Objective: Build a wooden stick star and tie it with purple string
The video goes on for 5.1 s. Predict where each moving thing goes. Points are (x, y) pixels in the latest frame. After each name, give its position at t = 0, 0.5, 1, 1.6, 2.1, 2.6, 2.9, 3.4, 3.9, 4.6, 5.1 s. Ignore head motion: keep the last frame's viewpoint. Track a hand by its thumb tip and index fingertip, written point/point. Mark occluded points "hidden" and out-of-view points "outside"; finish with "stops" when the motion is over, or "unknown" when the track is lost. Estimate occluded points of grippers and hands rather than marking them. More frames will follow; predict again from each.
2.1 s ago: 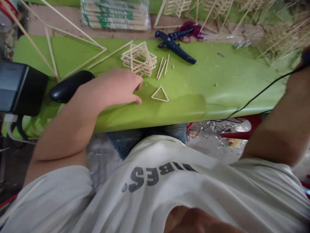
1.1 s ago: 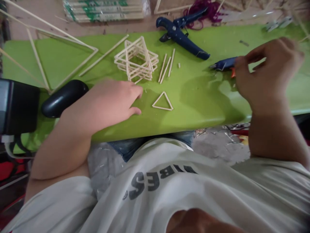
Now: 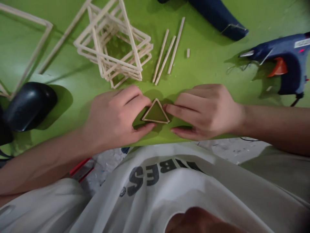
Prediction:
short wooden stick: (150, 109) (149, 110) (150, 110) (151, 109) (153, 110) (156, 112) stops
short wooden stick: (163, 111) (162, 111) (163, 112) (164, 112) (165, 114) (169, 114) (170, 113) (170, 112) (170, 112) (168, 111) (168, 110)
short wooden stick: (156, 121) (156, 122) (156, 121) (157, 121) (159, 122) (163, 122) stops
left hand: (150, 116)/(147, 109) (150, 114)/(147, 109) (151, 117)/(147, 109) (149, 117)/(149, 107) (152, 119)/(153, 111) (153, 119)/(154, 108) (154, 121)/(155, 108) (153, 123)/(149, 115) (154, 123)/(150, 115) (151, 122)/(153, 113) (151, 124)/(161, 117)
right hand: (170, 128)/(167, 111) (167, 128)/(168, 113) (168, 128)/(172, 116) (170, 128)/(172, 115) (177, 115)/(175, 118) (178, 112)/(176, 116) (173, 128)/(178, 117) (169, 122)/(175, 113) (169, 122)/(174, 114) (169, 132)/(170, 118) (170, 129)/(169, 116)

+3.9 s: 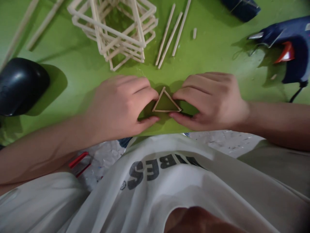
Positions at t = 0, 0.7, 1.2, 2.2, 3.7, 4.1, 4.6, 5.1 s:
left hand: (155, 112)/(151, 103) (152, 110)/(154, 101) (152, 112)/(162, 105) (153, 114)/(164, 104) (153, 116)/(150, 110) (154, 121)/(148, 111) (150, 117)/(148, 115) (154, 119)/(153, 107)
right hand: (171, 109)/(176, 102) (172, 120)/(173, 106) (173, 116)/(172, 104) (173, 115)/(169, 102) (174, 114)/(180, 113) (174, 111)/(184, 115) (173, 112)/(182, 113) (183, 112)/(187, 106)

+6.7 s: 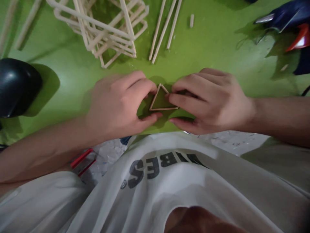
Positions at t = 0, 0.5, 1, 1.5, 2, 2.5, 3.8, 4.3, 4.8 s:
short wooden stick: (155, 97) (155, 97) (155, 98) (156, 98) (158, 94) (160, 88) (160, 88) (161, 89) (161, 91)
left hand: (154, 108)/(152, 95) (155, 110)/(153, 93) (155, 109)/(155, 92) (155, 109)/(155, 92) (157, 96)/(151, 94) (154, 94)/(150, 98) (152, 95)/(146, 101) (155, 94)/(151, 100) (156, 97)/(150, 102)
right hand: (171, 117)/(171, 99) (172, 110)/(170, 93) (171, 108)/(169, 93) (172, 109)/(168, 94) (172, 90)/(173, 103) (172, 91)/(178, 98) (173, 96)/(178, 100) (171, 97)/(178, 101) (177, 96)/(179, 99)

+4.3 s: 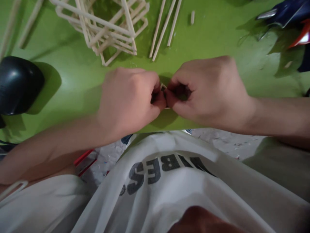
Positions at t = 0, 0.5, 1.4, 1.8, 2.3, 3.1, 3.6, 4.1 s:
short wooden stick: (161, 87) (162, 89) (162, 89) (157, 99) (158, 99) (159, 96) hidden hidden
short wooden stick: (165, 87) (166, 89) (166, 89) (165, 86) (163, 85) (173, 97) (172, 96) (170, 93)
short wooden stick: (167, 108) (167, 108) (167, 108) (158, 109) (158, 108) (172, 107) stops
left hand: (156, 92)/(151, 99) (156, 95)/(151, 100) (153, 92)/(152, 99) (143, 98)/(152, 103) (139, 98)/(150, 103) (145, 94)/(146, 101) (165, 111)/(156, 112) (167, 112)/(154, 113)
right hand: (171, 95)/(179, 99) (177, 94)/(180, 97) (175, 92)/(179, 100) (164, 109)/(169, 112) (161, 105)/(168, 110) (189, 106)/(193, 105) (181, 99)/(180, 102) (182, 103)/(171, 95)

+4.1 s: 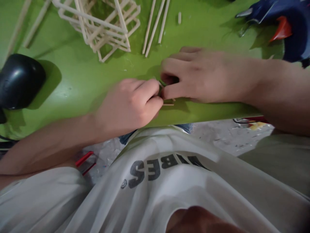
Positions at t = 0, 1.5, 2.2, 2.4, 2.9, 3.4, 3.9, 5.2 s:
short wooden stick: (163, 86) (169, 93) (177, 84) (177, 83) (171, 85) (175, 77) (168, 78) (167, 80)
short wooden stick: (167, 105) (165, 97) (171, 86) (171, 86) (168, 85) (170, 82) (169, 77) (167, 74)
left hand: (160, 103)/(149, 106) (142, 94)/(148, 97) (148, 89)/(147, 91) (149, 93)/(148, 93) (151, 91)/(146, 93) (150, 88)/(146, 90) (149, 88)/(146, 87) (154, 88)/(146, 87)
right hand: (173, 93)/(164, 89) (169, 80)/(166, 87) (167, 92)/(169, 86) (167, 93)/(169, 87) (168, 87)/(162, 93) (172, 84)/(165, 85) (171, 85)/(164, 81) (165, 92)/(164, 79)

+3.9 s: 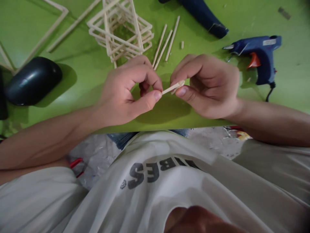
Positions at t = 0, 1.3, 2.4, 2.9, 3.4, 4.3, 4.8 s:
short wooden stick: (177, 88) (175, 89) (173, 85) (177, 76) (176, 85) (189, 73) (209, 61)
short wooden stick: (172, 87) (171, 85) (174, 81) (175, 75) (175, 81) (182, 72) (202, 58)
left hand: (162, 94)/(157, 93) (164, 95)/(157, 94) (174, 93)/(162, 90) (171, 86)/(160, 88) (169, 90)/(159, 90) (154, 96)/(147, 101) (153, 98)/(150, 98)
right hand: (180, 93)/(174, 89) (174, 99)/(173, 89) (165, 98)/(168, 87) (156, 94)/(157, 75) (172, 95)/(170, 88) (173, 48)/(170, 51) (196, 54)/(197, 60)

